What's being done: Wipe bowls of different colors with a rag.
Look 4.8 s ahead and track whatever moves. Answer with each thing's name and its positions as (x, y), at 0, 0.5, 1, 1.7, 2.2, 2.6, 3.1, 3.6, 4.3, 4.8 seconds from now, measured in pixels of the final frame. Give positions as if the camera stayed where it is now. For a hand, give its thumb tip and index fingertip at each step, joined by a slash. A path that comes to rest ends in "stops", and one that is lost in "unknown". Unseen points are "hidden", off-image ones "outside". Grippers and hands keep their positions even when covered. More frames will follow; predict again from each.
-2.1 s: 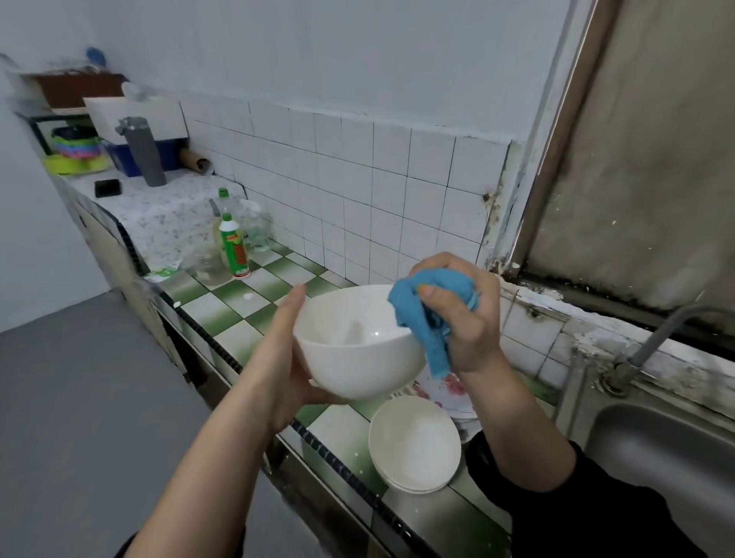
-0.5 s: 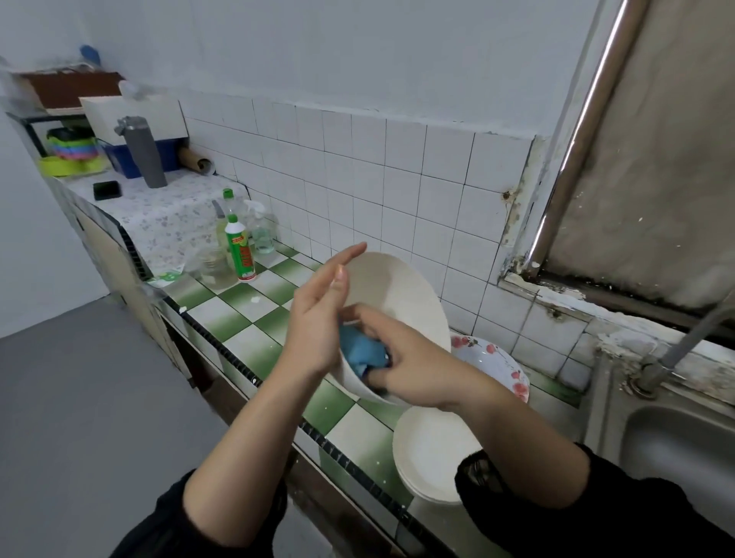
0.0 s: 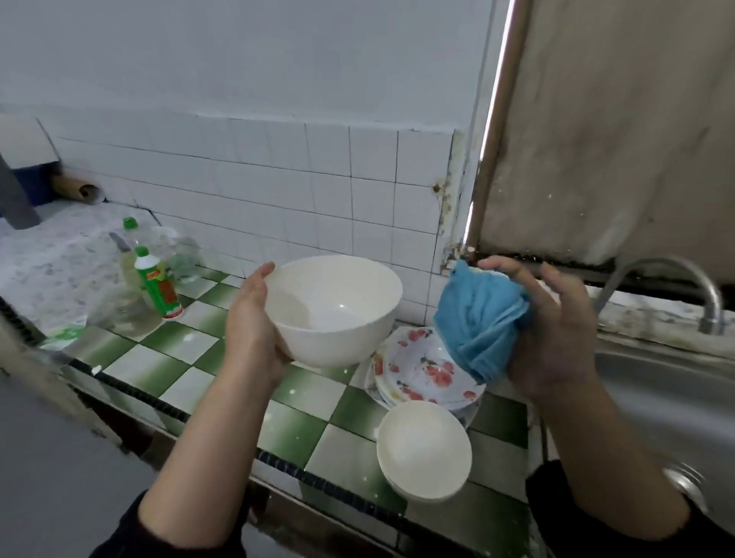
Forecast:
blue rag: (479, 320) (579, 365) outside hidden hidden hidden hidden hidden hidden outside
white bowl: (331, 311) (520, 313) outside hidden hidden hidden hidden hidden hidden hidden
left hand: (263, 277)/(278, 262) (433, 275)/(454, 280) outside unknown
right hand: (513, 265)/(475, 278) (514, 374)/(604, 254) outside unknown

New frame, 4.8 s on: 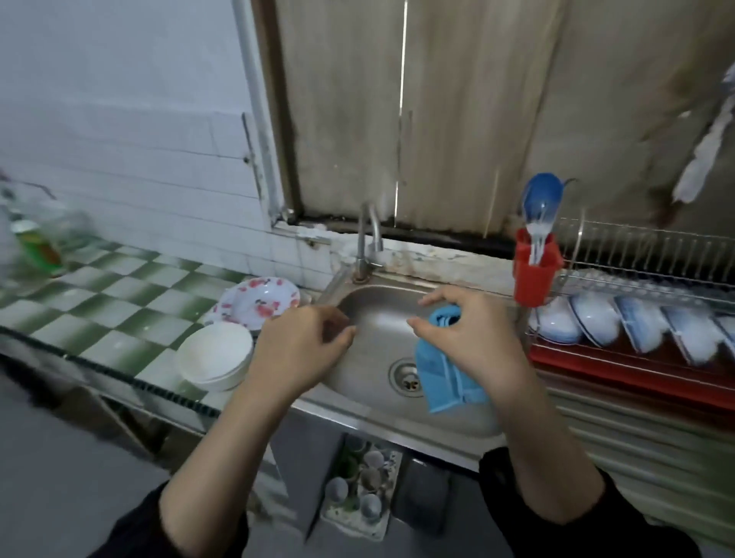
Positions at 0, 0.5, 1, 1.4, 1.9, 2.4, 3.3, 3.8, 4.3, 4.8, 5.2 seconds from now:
blue rag: (446, 368) (295, 352) (262, 342) (265, 346) (263, 347) (262, 345) (253, 325) (261, 331) (266, 339) (261, 339) (237, 325)
white bowl: (215, 353) (215, 353) (219, 337) (219, 347) (217, 345) (216, 338) (202, 303) (202, 311) (207, 313) (209, 301) (189, 290)
left hand: (354, 324)/(349, 321) (234, 351)/(227, 340) (235, 352)/(196, 312) (225, 379)/(200, 323) (221, 364)/(205, 317) (216, 360)/(205, 310) (202, 332)/(165, 278) (187, 338)/(160, 289) (186, 342)/(173, 293) (184, 325)/(190, 299) (190, 311)/(177, 264)
right hand: (409, 319)/(416, 306) (261, 328)/(266, 308) (231, 339)/(234, 305) (240, 361)/(226, 315) (242, 365)/(215, 317) (235, 358)/(227, 312) (242, 300)/(239, 296) (242, 312)/(246, 303) (246, 324)/(246, 310) (242, 324)/(245, 311) (220, 306)/(220, 289)

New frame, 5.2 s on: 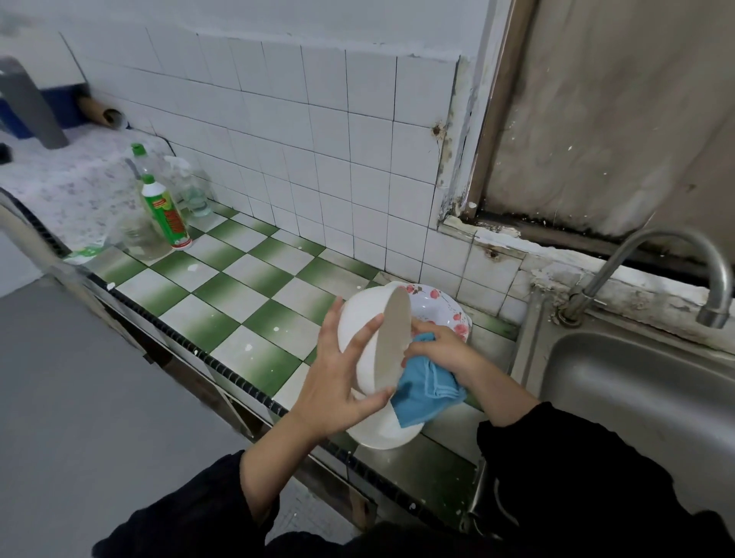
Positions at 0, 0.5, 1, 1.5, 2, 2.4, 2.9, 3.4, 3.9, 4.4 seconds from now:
blue rag: (425, 388) (362, 296) (338, 314) (325, 333) (329, 292) (336, 269) (285, 288) (283, 290) (261, 276) (358, 168)
white bowl: (374, 337) (365, 337) (368, 291) (333, 279) (321, 266) (323, 272) (332, 282) (257, 255) (257, 330) (283, 312)
left hand: (394, 386)/(380, 313) (347, 315)/(347, 273) (332, 245)/(344, 220) (296, 231)/(307, 205) (266, 219)/(277, 187) (265, 219)/(271, 191) (255, 209)/(281, 194) (179, 149)/(221, 141) (190, 196)/(236, 203) (258, 242)/(264, 215)
right hand: (402, 357)/(395, 325) (363, 293)/(362, 274) (348, 308)/(315, 279) (341, 323)/(301, 304) (350, 276)/(304, 261) (349, 271)/(322, 239) (273, 304)/(258, 285) (298, 283)/(258, 272) (276, 360)/(227, 295) (343, 146)/(338, 125)

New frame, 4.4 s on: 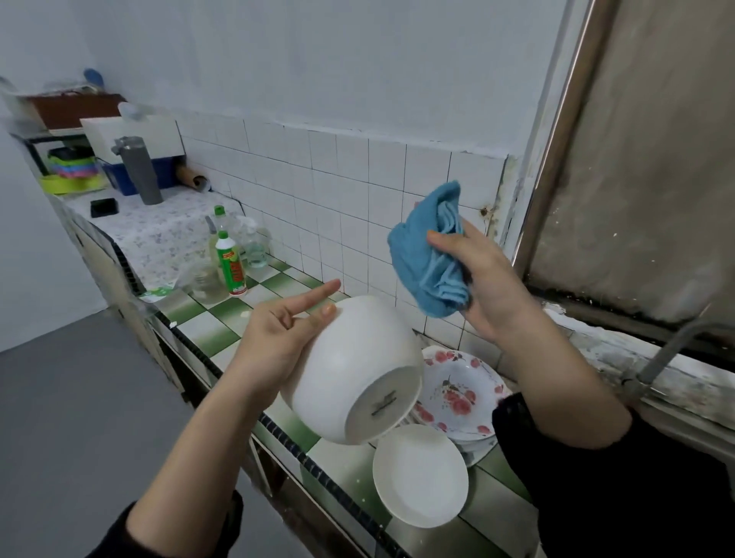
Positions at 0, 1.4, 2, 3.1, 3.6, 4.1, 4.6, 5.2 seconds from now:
blue rag: (430, 253) (390, 307) (388, 350) (438, 269) (459, 316) (441, 295) (451, 330) (414, 387)
white bowl: (353, 369) (344, 283) (375, 276) (386, 328) (388, 281) (375, 340) (311, 328) (343, 337)
left hand: (340, 307)/(345, 284) (288, 246)/(288, 233) (305, 262)/(316, 258) (369, 268)/(381, 262) (310, 241)/(317, 226) (341, 274)/(350, 269) (244, 291)/(251, 281) (274, 285)/(292, 281)
right hand: (420, 236)/(415, 219) (379, 298)/(378, 246) (366, 366)/(368, 328) (428, 255)/(419, 249) (455, 279)/(430, 283) (438, 274)/(426, 269) (430, 300)/(436, 262) (368, 404)/(413, 303)

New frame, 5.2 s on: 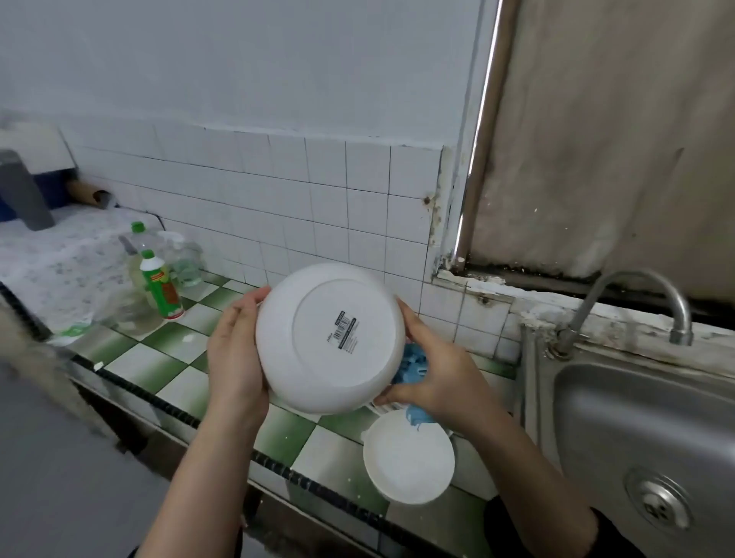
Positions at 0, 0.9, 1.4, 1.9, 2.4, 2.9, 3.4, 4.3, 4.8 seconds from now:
blue rag: (411, 370) outside hidden hidden hidden hidden hidden outside (699, 441)
white bowl: (331, 337) outside hidden hidden hidden hidden hidden hidden hidden
left hand: (249, 296)/(267, 290) outside unknown
right hand: (370, 396)/(395, 292) outside unknown

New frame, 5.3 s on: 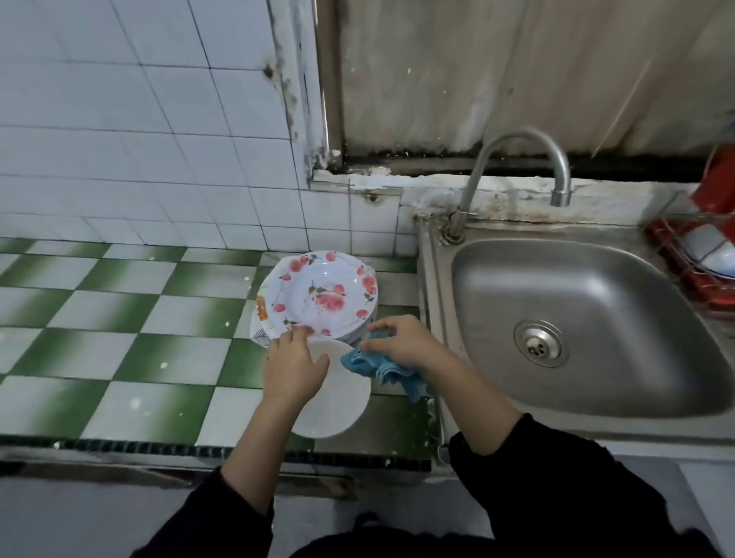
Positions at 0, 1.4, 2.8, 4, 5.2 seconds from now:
blue rag: (384, 369) (357, 302) (359, 265) (299, 317) (313, 195)
white bowl: (330, 394) (299, 295) (314, 226) (284, 242) (386, 270)
left hand: (324, 351)/(306, 326) (255, 288)/(246, 275) (325, 233)/(315, 212) (211, 229)/(216, 189) (281, 175)/(305, 155)
right hand: (358, 344)/(364, 331) (332, 289)/(342, 292) (354, 243)/(341, 250) (296, 316)/(260, 310) (313, 206)/(308, 215)

